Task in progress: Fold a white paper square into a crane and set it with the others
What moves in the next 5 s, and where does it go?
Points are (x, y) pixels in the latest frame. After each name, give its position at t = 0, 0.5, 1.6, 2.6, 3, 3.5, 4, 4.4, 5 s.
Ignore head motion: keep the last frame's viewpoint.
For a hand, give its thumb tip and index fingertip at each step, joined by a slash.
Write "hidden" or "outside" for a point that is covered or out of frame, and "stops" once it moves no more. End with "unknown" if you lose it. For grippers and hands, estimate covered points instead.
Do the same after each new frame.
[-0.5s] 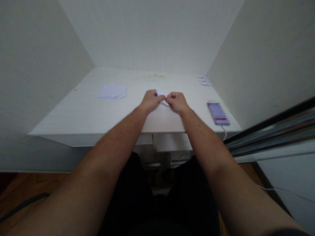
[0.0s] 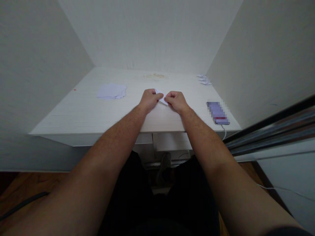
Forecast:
right hand: (164, 99)/(166, 100) (163, 98)/(166, 100) (163, 97)/(165, 100) (162, 97)/(164, 100) (163, 98)/(164, 100) (163, 99)/(165, 100) (164, 97)/(164, 98) (165, 95)/(165, 94) (165, 94)/(166, 97)

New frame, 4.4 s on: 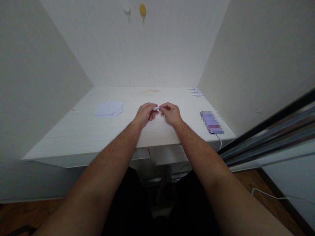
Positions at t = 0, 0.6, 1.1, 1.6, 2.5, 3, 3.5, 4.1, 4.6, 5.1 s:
left hand: (157, 105)/(157, 106) (158, 111)/(156, 109) (160, 112)/(156, 113) (158, 112)/(157, 114) (156, 109)/(154, 112) (156, 109)/(153, 112) (158, 110)/(156, 109) stops

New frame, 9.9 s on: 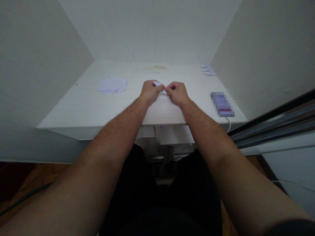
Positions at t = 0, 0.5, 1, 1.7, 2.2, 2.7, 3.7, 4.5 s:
right hand: (166, 89)/(167, 91) (164, 89)/(166, 91) (165, 89)/(167, 91) (166, 87)/(168, 89) (165, 87)/(168, 88) (165, 86)/(168, 85) stops

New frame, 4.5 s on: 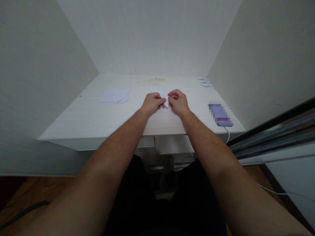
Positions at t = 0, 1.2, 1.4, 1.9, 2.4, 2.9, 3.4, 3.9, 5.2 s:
right hand: (168, 99)/(168, 96) (167, 99)/(167, 99) (167, 99)/(167, 99) (166, 98)/(165, 100) (165, 99)/(163, 100) (166, 100)/(164, 101) (165, 100)/(162, 100) (165, 100)/(161, 100) (165, 99)/(166, 100)

